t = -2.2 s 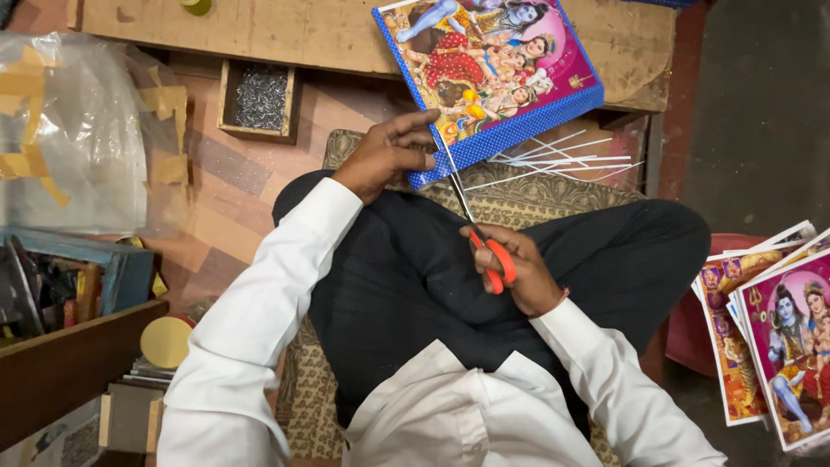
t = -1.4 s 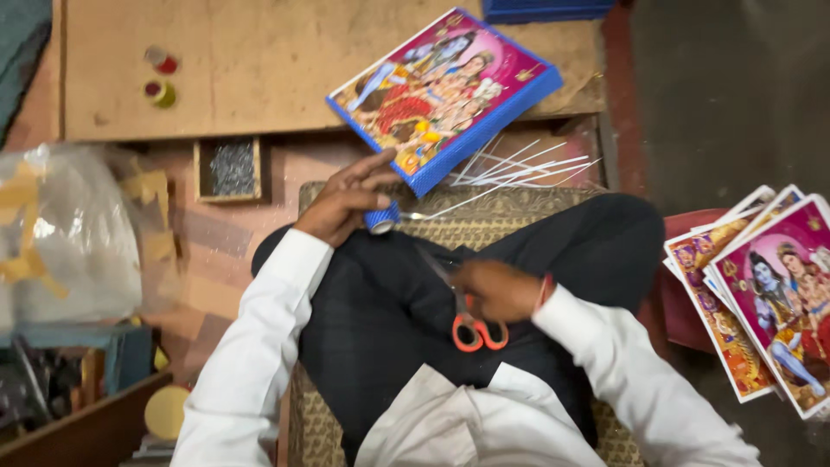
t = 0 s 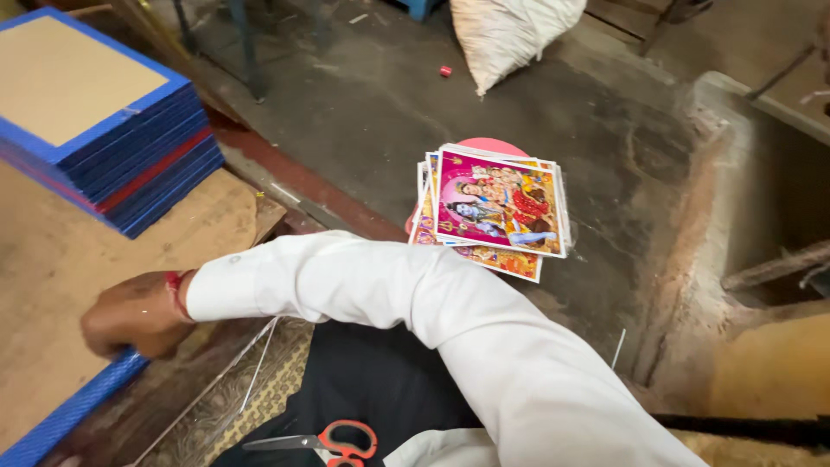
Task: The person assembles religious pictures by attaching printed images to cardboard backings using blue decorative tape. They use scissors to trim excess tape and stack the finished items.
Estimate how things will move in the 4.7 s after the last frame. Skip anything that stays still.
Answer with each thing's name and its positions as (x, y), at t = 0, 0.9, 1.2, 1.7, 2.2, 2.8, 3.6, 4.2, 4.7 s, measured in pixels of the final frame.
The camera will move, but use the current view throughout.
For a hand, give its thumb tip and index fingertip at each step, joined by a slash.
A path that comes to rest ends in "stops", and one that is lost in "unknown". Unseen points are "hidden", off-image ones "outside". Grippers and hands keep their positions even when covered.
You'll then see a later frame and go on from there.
deity picture board with blue taped edges: (58, 425) (161, 360) (166, 359) (162, 354) (149, 372) (159, 362) (152, 348) (163, 372) (131, 401)
left hand: (44, 406)/(15, 399) (59, 447)/(61, 448) (58, 443)/(59, 448) (60, 422)/(68, 435) (66, 423)/(69, 430) (154, 381)/(136, 373) (68, 413)/(26, 427) outside outside
right hand: (145, 349)/(120, 351) (228, 281)/(229, 282) (232, 263)/(237, 267) (222, 261)/(227, 248) (184, 355)/(142, 366) (186, 346)/(160, 347) (212, 281)/(207, 254) (87, 309)/(53, 288) (242, 261)/(225, 257)

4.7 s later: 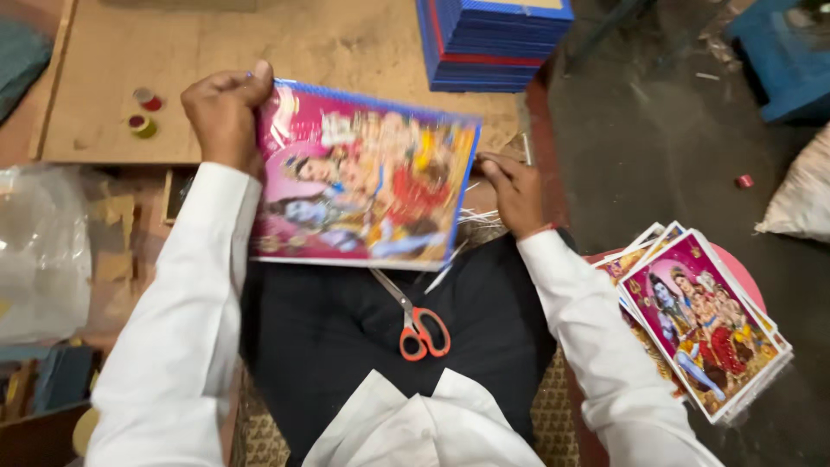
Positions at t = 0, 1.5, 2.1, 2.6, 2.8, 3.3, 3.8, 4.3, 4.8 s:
deity picture board with blue taped edges: (366, 178) (354, 135) stops
blue decorative tape roll: (235, 122) (235, 122) (235, 122) (240, 122) (339, 157) (395, 195) (385, 205) (283, 209) (269, 208)
left hand: (262, 70)/(262, 86) (296, 184)/(281, 169) (301, 176)/(271, 154) (257, 129)/(245, 116) (334, 172)/(327, 159) (386, 212)/(387, 199) (389, 218)/(387, 206) (315, 218)/(299, 225) (290, 209)/(283, 204)
right hand: (488, 164)/(480, 153) (423, 181)/(440, 167) (429, 168)/(439, 164) (422, 189)/(425, 182) (402, 193)/(399, 178) (404, 200)/(400, 188) (397, 203)/(395, 205) (430, 184)/(434, 188) (442, 187)/(445, 191)

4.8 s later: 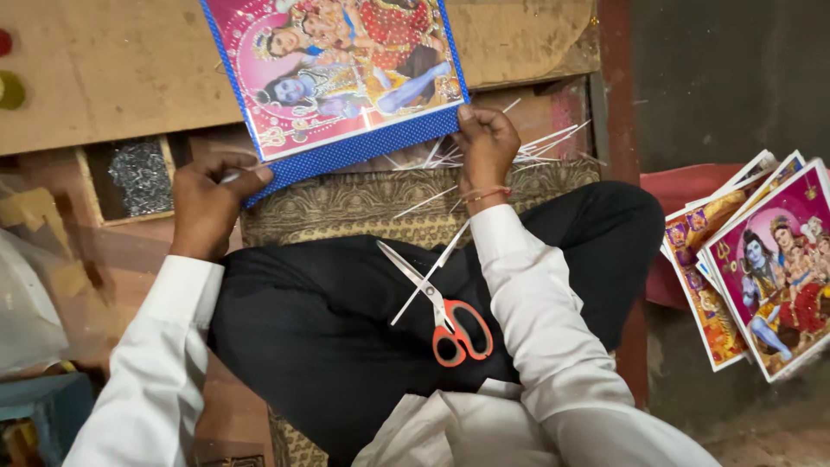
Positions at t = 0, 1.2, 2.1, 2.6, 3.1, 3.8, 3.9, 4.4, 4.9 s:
deity picture board with blue taped edges: (340, 49) (340, 49) (340, 49) (340, 49) (340, 49) (330, 51) (332, 53) (345, 33) (348, 30)
blue decorative tape roll: (236, 184) (236, 182) (238, 173) (240, 178) (239, 176) (247, 171) (248, 170) (294, 173) (306, 171)
left hand: (266, 175)/(253, 167) (269, 170)/(259, 165) (272, 157)/(261, 157) (267, 156)/(263, 163) (262, 151)/(267, 153) (263, 140)/(265, 144) (263, 138)/(265, 141) (306, 134)/(307, 136) (311, 132)/(316, 136)
right hand: (467, 107)/(471, 113) (473, 101)/(474, 103) (477, 97)/(475, 102) (473, 99)/(478, 92) (352, 158)/(327, 126) (443, 100)/(458, 55) (459, 80)/(467, 42) (414, 248)/(406, 242) (446, 328)/(443, 289)

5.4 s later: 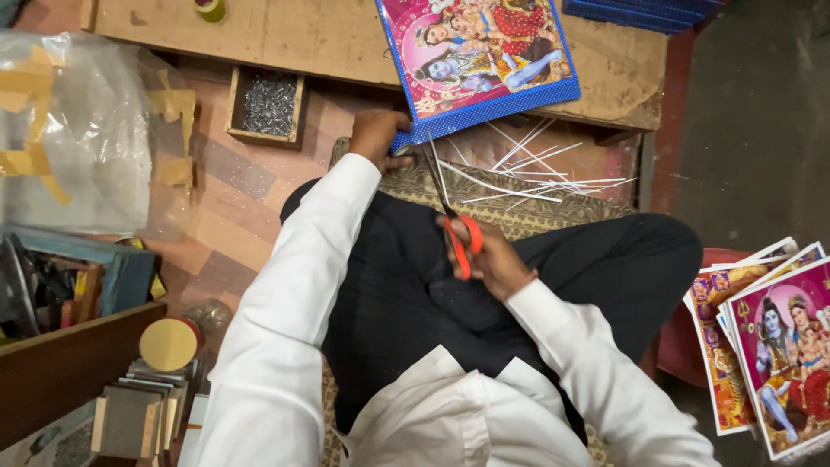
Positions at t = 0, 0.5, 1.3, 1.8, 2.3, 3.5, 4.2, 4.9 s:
deity picture board with blue taped edges: (475, 42) (475, 42) (475, 42) (479, 50) (639, 74) (479, 119) (489, 119) (464, 117)
orange-handled scissors: (450, 215) (438, 193) (473, 236) (464, 236) stops
blue decorative tape roll: (399, 141) (400, 141) (313, 34) (316, 45) stops
left hand: (408, 122)/(405, 121) (408, 122)/(407, 123) (328, 35)/(291, 2) (422, 87)/(427, 80) (497, 203)/(493, 200) (403, 78)/(395, 91) (415, 73)/(404, 89) (413, 77)/(406, 89)
right hand: (459, 223)/(441, 226) (440, 207)/(430, 201) (476, 251)/(479, 254) (423, 206)/(459, 154) (578, 206)/(591, 190) (578, 110)/(577, 119) (589, 108)/(592, 108) (497, 94)/(517, 100)

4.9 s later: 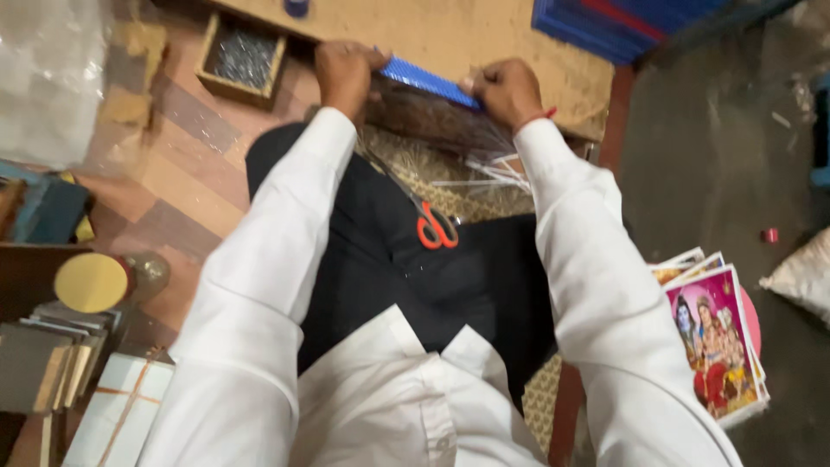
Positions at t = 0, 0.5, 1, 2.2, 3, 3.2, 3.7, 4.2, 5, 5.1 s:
deity picture board with blue taped edges: (431, 101) (428, 101) (444, 106) (443, 108) (475, 110) (470, 125) (460, 110) (458, 135) (484, 174) (483, 177)
left hand: (387, 51)/(379, 62) (385, 53)/(381, 55) (426, 109)/(440, 89) (382, 75)/(373, 58) outside outside outside outside (468, 91)/(462, 76) (471, 115)/(465, 111)
right hand: (463, 86)/(481, 96) (456, 80)/(467, 90) (452, 82)/(463, 92) (520, 121)/(528, 115) (638, 72)/(619, 77) (621, 84)/(607, 90) (576, 167)/(595, 151) (544, 189)/(537, 179) (577, 193)/(560, 194) (583, 188)/(567, 187)

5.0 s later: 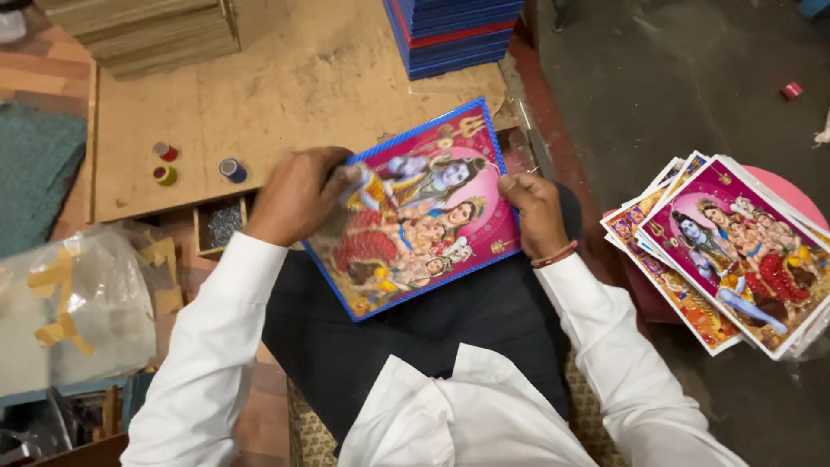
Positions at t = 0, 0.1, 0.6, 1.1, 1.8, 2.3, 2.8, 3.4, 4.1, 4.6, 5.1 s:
deity picture board with blue taped edges: (412, 211) (412, 214) (404, 118) outside outside outside outside outside hidden hidden hidden
orange-handled scissors: (394, 263) (394, 263) (394, 263) (394, 263) (394, 263) (394, 263) (394, 263) (416, 276) (422, 190) (461, 194) (478, 193)
left hand: (347, 168)/(342, 160) (361, 181)/(361, 179) (330, 124)/(343, 121) (392, 88)/(391, 77) (428, 7)/outside (427, 5)/outside (426, 240)/(427, 226) (405, 294)/(427, 266) (459, 195)/(467, 167) (458, 196)/(464, 171) (458, 154)/(462, 123)
right hand: (504, 181)/(495, 188) (501, 176)/(493, 180) (484, 189)/(470, 179) (534, 48)/(526, 29) outside outside (462, 203)/(454, 186) (461, 221)/(458, 208) (530, 230)/(535, 220) (514, 235)/(517, 229) (510, 231)/(512, 227)

